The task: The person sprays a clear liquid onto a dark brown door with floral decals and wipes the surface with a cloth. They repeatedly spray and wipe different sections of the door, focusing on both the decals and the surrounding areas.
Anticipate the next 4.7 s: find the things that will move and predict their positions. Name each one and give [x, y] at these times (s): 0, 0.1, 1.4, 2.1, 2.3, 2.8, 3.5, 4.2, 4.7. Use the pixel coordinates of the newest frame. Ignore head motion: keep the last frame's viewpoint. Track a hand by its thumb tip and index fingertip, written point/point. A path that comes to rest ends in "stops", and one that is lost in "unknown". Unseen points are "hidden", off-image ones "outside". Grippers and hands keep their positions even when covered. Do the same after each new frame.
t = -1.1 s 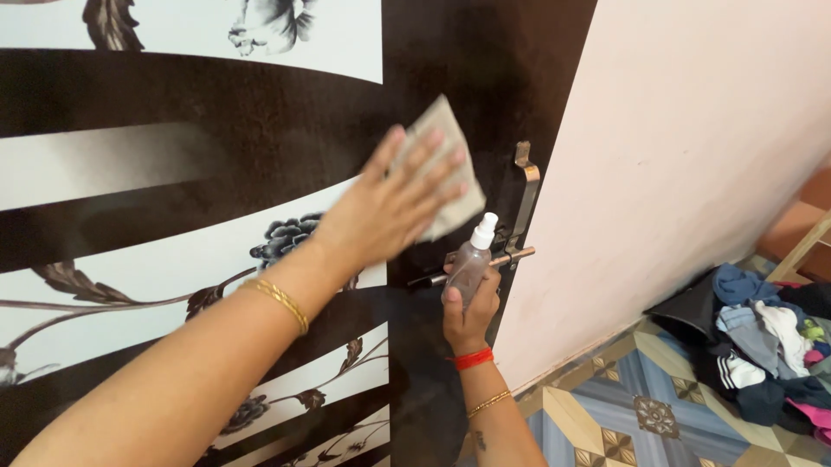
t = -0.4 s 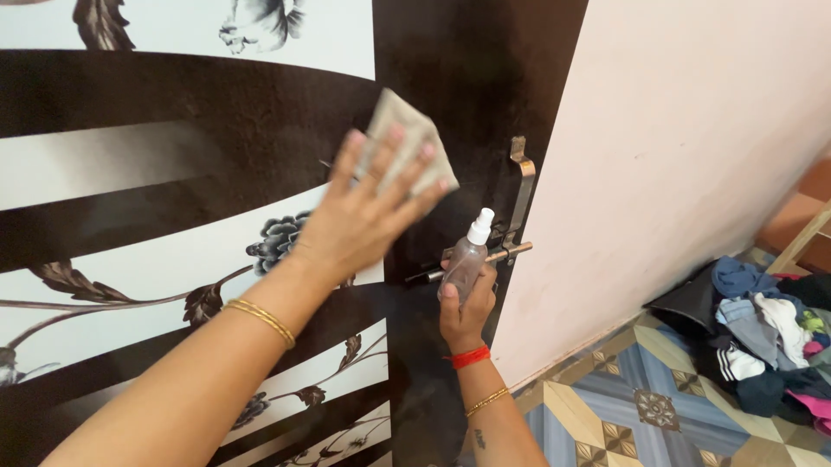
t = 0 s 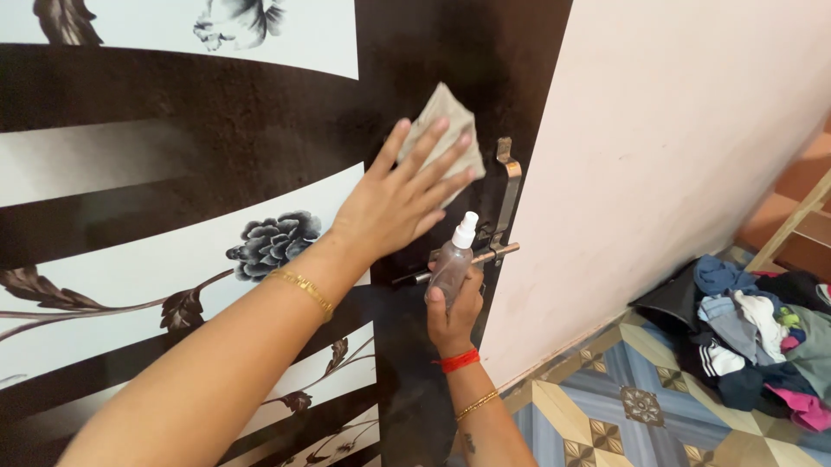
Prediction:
beige cloth: [441, 140] [446, 134] [442, 189] [447, 202] [375, 165] [348, 307] [156, 361] [213, 341] outside
clear spray bottle with white nozzle: [453, 262] [454, 261] [455, 257] [455, 261] [453, 262] [452, 259] [446, 263] [418, 262] [294, 326]
left hand: [441, 223]/[474, 173] [447, 216]/[480, 165] [426, 238]/[464, 202] [430, 253]/[456, 213] [393, 232]/[413, 180] [390, 328]/[383, 285] [251, 344]/[196, 314] [268, 362]/[246, 315] [125, 409]/[25, 391]
right hand: [434, 286]/[456, 258] [434, 285]/[455, 259] [437, 282]/[456, 258] [437, 286]/[459, 261] [436, 285]/[456, 260] [434, 284]/[454, 259] [429, 291]/[450, 265] [414, 290]/[429, 266] [290, 358]/[302, 330]

